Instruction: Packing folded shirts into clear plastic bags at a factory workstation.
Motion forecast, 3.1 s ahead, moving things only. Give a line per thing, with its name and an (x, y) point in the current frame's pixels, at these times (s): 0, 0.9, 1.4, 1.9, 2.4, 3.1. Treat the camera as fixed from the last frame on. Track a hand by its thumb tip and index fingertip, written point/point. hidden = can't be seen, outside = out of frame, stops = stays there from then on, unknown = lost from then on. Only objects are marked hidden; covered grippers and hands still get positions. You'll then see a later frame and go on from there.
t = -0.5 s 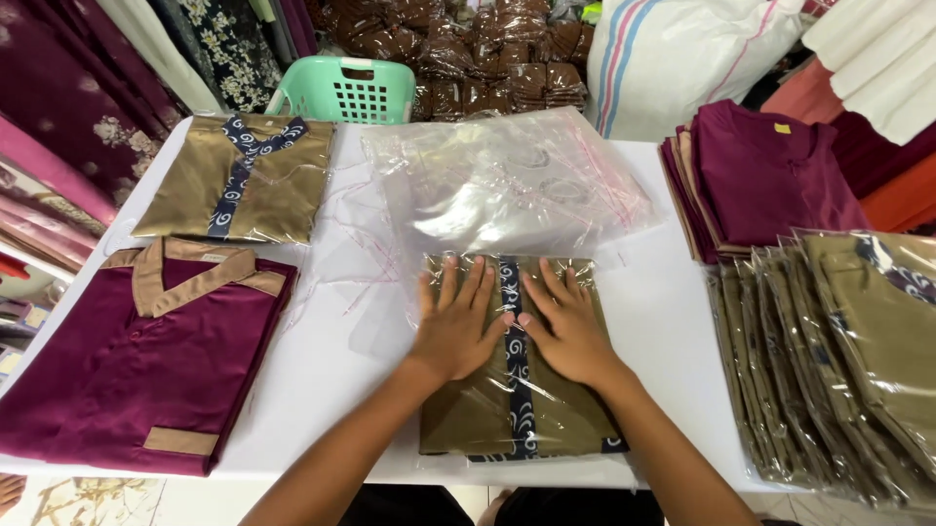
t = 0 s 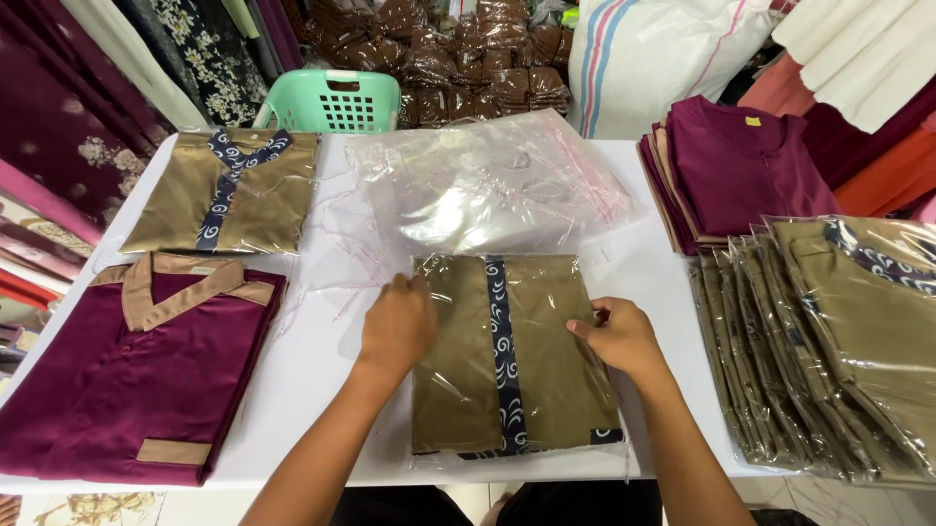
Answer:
bagged olive shirt with navy patterned trim: (509, 355) (526, 242) (497, 333) stops
left hand: (432, 299)/(417, 292) (422, 226)/(403, 200) (403, 357)/(417, 340) (494, 306)/(486, 267) (500, 319)/(482, 275) (432, 302)/(412, 292)
right hand: (570, 326)/(592, 308) (616, 246)/(636, 227) (596, 357)/(587, 360) (512, 310)/(509, 273) (503, 317)/(502, 282) (564, 304)/(576, 297)

